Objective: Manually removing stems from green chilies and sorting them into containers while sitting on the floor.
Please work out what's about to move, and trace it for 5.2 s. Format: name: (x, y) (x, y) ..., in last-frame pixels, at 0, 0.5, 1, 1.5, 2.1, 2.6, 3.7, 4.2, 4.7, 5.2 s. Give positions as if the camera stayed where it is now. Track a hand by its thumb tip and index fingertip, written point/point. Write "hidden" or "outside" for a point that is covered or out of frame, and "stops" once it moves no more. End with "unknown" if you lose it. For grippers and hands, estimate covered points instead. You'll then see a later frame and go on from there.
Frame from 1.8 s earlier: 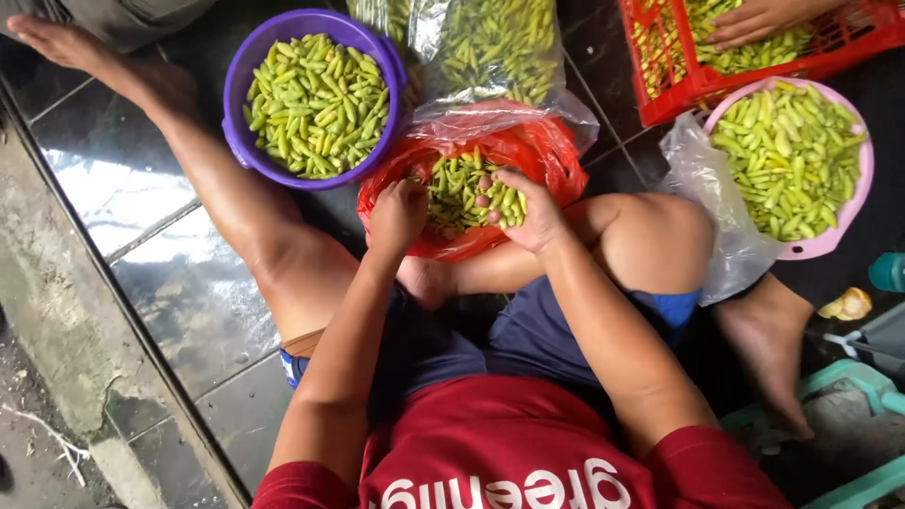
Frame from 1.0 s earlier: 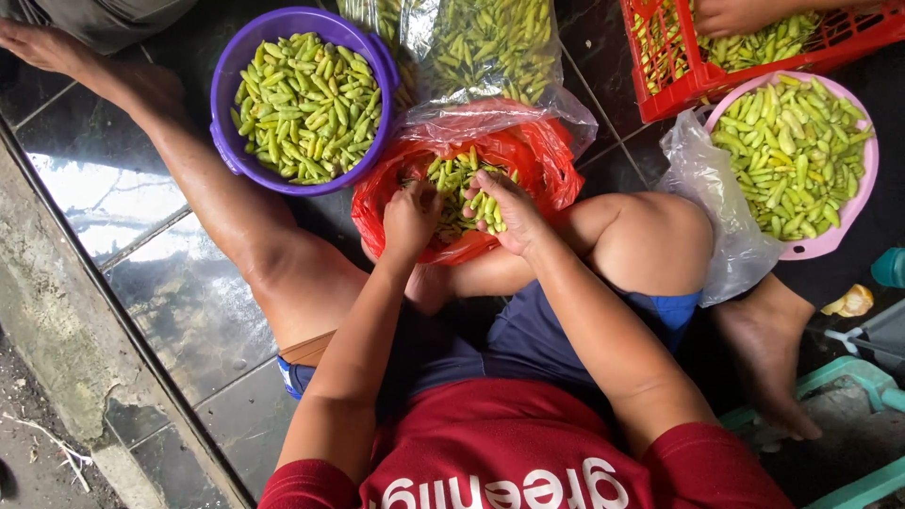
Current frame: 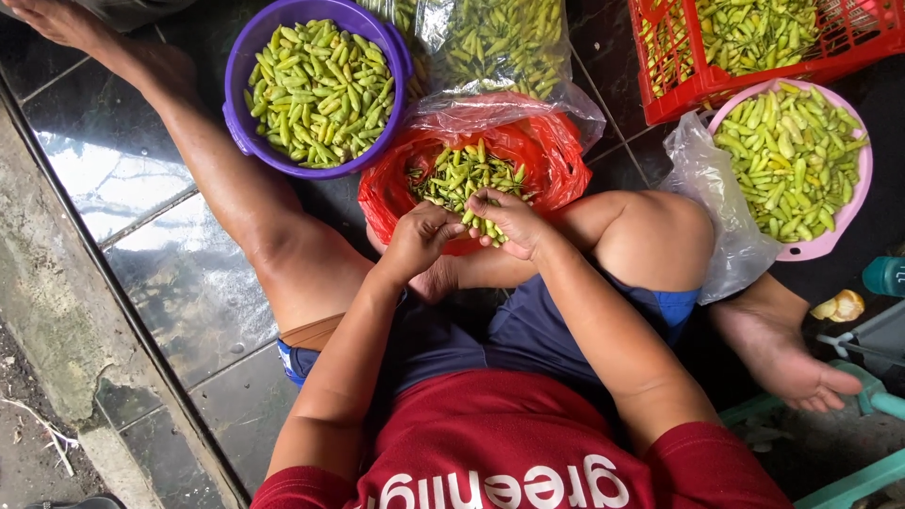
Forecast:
handful of green chilies: (484, 222) (490, 216) (384, 116) hidden hidden hidden hidden hidden hidden hidden
red plastic bag of chilies: (474, 181) (474, 181) (474, 181) (474, 181) (453, 183) (457, 189) (470, 179) (471, 175) (470, 175) (467, 161)
left hand: (463, 226)/(457, 233) (461, 227)/(458, 231) (459, 231)/(458, 229) (454, 225)/(450, 219) (308, 88)/(255, 64) (361, 69)/(334, 32) (432, 128)/(422, 96) (442, 205)/(424, 182) (441, 186)/(434, 180) (460, 192)/(455, 195)
right hand: (468, 197)/(474, 203) (480, 183)/(478, 193) (382, 61)/(379, 81) (478, 153)/(471, 145) (519, 136)/(512, 125) (514, 152)/(508, 143) (489, 192)/(490, 188) (493, 225)/(493, 225) (483, 203)/(482, 200) (465, 184)/(463, 178)

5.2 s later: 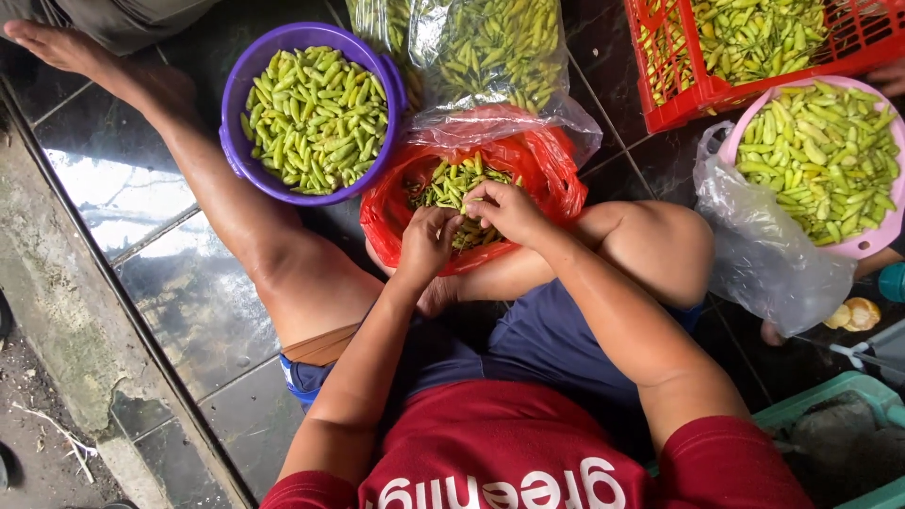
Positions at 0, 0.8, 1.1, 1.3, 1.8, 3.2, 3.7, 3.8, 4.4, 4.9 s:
left hand: (462, 218)/(457, 221) (427, 212)/(434, 204) (437, 191)/(429, 185) (447, 178)/(439, 186) (451, 178)/(448, 192) (439, 205)/(432, 199) (453, 217)/(450, 220) (454, 219)/(452, 221) (416, 193)/(420, 176) (440, 213)/(440, 203)
right hand: (468, 209)/(466, 203) (487, 170)/(486, 171) (486, 180)/(484, 176) (472, 190)/(476, 180) (455, 205)/(459, 182) (470, 185)/(474, 184) (460, 204)/(459, 200) (461, 199)/(459, 199) (486, 173)/(486, 172) (480, 183)/(479, 178)

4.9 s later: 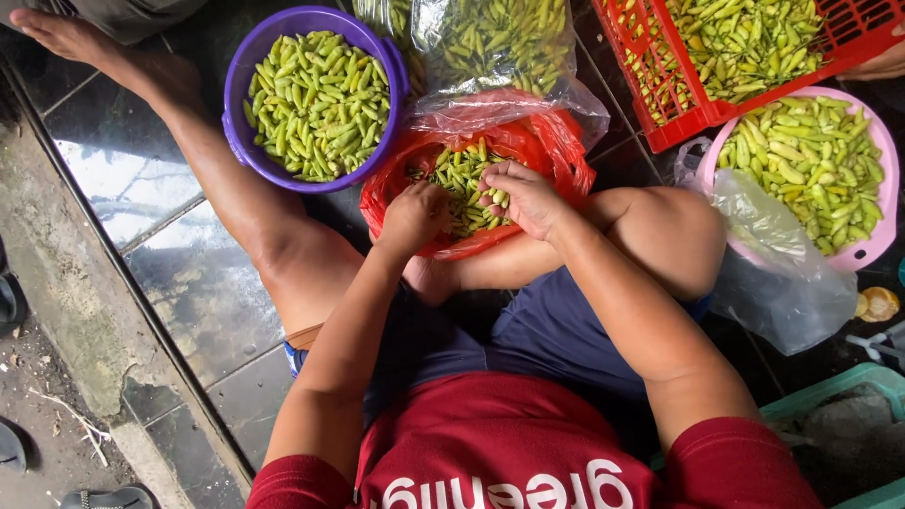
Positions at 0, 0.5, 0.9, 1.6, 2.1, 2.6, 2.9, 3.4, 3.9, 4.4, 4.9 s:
handful of green chilies: (499, 197) (479, 205) (481, 206) (492, 187) (489, 200) (480, 207) (482, 208) (500, 181) (494, 203) (487, 212) (481, 221)
left hand: (445, 207)/(446, 197) (454, 196)/(453, 194) (455, 198)/(456, 199) (442, 212)/(442, 209) (444, 208)/(440, 201) (456, 211)/(457, 218) (457, 215)/(457, 228) (447, 210)/(444, 215) (444, 216)/(441, 212) (420, 226)/(422, 222) (441, 214)/(438, 205)
right hand: (486, 177)/(485, 171) (466, 194)/(468, 186) (468, 191)/(466, 189) (489, 166)/(485, 164) (473, 185)/(472, 177) (465, 191)/(466, 190) (465, 187)/(468, 193) (503, 150)/(501, 161) (480, 177)/(480, 181) (467, 265)/(470, 265) (466, 210)/(465, 199)

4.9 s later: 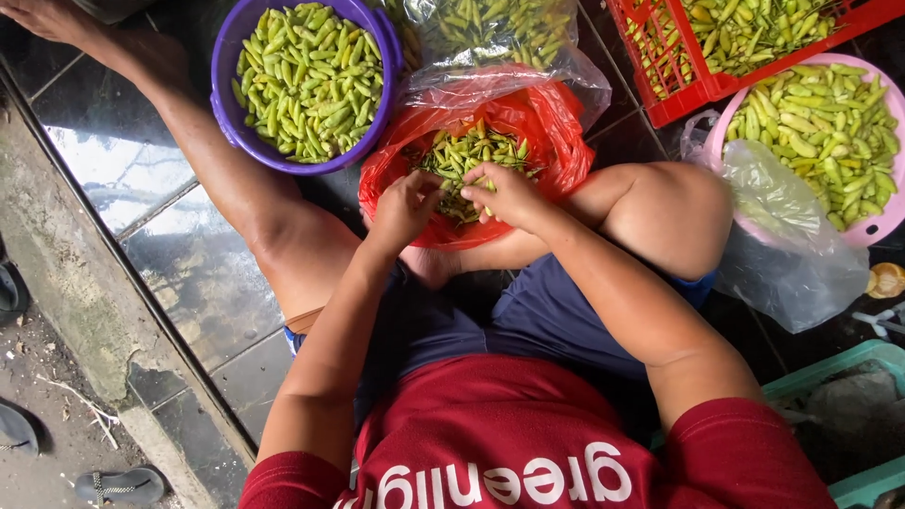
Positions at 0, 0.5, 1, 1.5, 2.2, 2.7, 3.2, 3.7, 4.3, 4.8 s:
handful of green chilies: (482, 202) (478, 204) (496, 175) (500, 170) (496, 181) (490, 186) (493, 182) (488, 188) hidden hidden
left hand: (442, 196)/(438, 186) (453, 202)/(454, 203) (452, 197)/(451, 197) (441, 210)/(447, 207) (450, 201)/(445, 198) (451, 198)/(449, 202) (450, 204)/(443, 206) (455, 208)/(450, 207) (448, 211)/(444, 207) (440, 201)/(437, 198)
right hand: (467, 192)/(466, 180) (461, 183)/(461, 188) (487, 144)/(488, 153) (493, 145)/(491, 146) (480, 158)/(482, 156) (469, 165)/(472, 164) (472, 175)/(472, 169) (463, 180)/(463, 177) (461, 192)/(463, 188) (467, 190)/(467, 178)

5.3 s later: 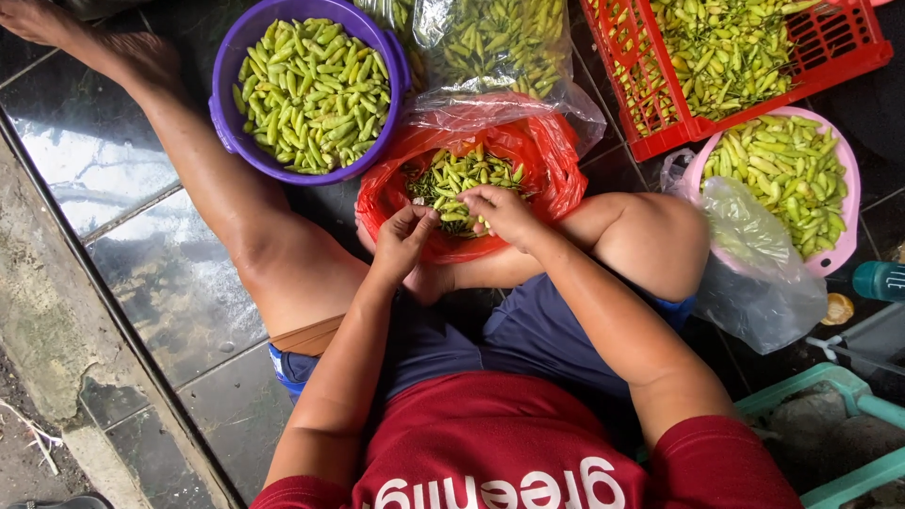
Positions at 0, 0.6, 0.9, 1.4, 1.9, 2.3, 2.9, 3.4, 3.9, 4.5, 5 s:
handful of green chilies: (481, 222) (468, 221) (477, 218) (488, 205) (479, 231) (489, 217) (479, 223) (478, 224) (506, 190) (500, 205) (495, 216)
left hand: (435, 216)/(437, 216) (443, 224)/(445, 222) (447, 222)/(451, 223) (450, 225)/(450, 226) (457, 233)/(457, 235) (452, 233)/(454, 232) (435, 206)/(437, 207) (438, 211)/(443, 221) (450, 223)/(453, 209) (481, 260)/(473, 251) (475, 217)/(465, 212)
right hand: (466, 198)/(459, 196) (454, 213)/(452, 210) (462, 189)/(460, 196) (477, 181)/(472, 179) (458, 211)/(461, 219) (474, 189)/(476, 197) (460, 201)/(461, 200) (459, 204)/(459, 208) (506, 156)/(500, 170) (480, 232)/(475, 234) (484, 227)/(484, 219)

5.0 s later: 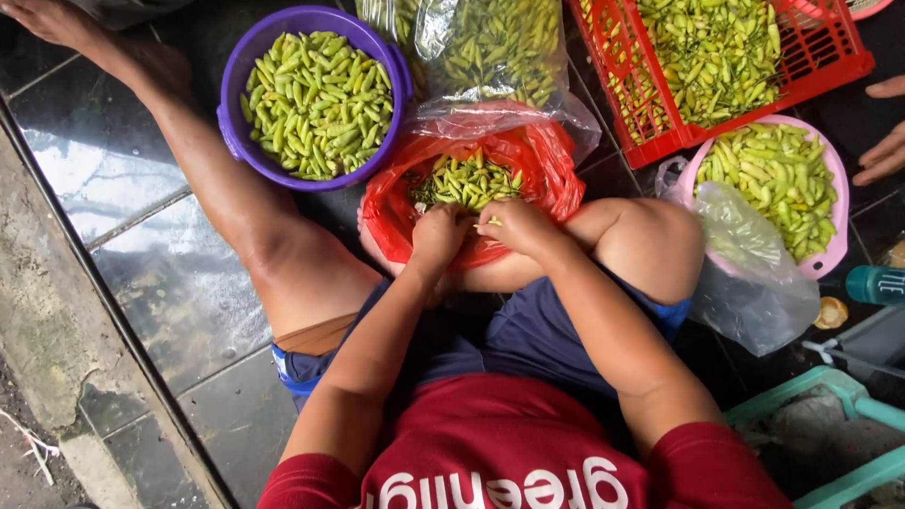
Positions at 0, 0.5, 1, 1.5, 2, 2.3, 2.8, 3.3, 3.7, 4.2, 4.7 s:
handful of green chilies: (493, 222) (498, 208) (482, 210) (481, 218) (487, 220) (437, 185) hidden hidden hidden hidden hidden
left hand: (474, 224)/(464, 218) (480, 235)/(474, 230) (456, 199)/(454, 203) (453, 197)/(453, 203) (441, 198)/(442, 203) (441, 202)/(441, 202) (448, 197)/(449, 194) (451, 163)/(456, 149) (469, 165)/(455, 158) (459, 177)/(451, 170) (466, 169)/(472, 169)
right hand: (483, 232)/(483, 225) (483, 191)/(482, 181) (460, 210)/(466, 203) (460, 207)/(464, 203) (470, 201)/(472, 198) (425, 163)/(426, 165) (420, 145)/(422, 128) (504, 167)/(505, 140) (473, 172)/(471, 149) (468, 175)/(467, 153) (472, 151)/(474, 143)

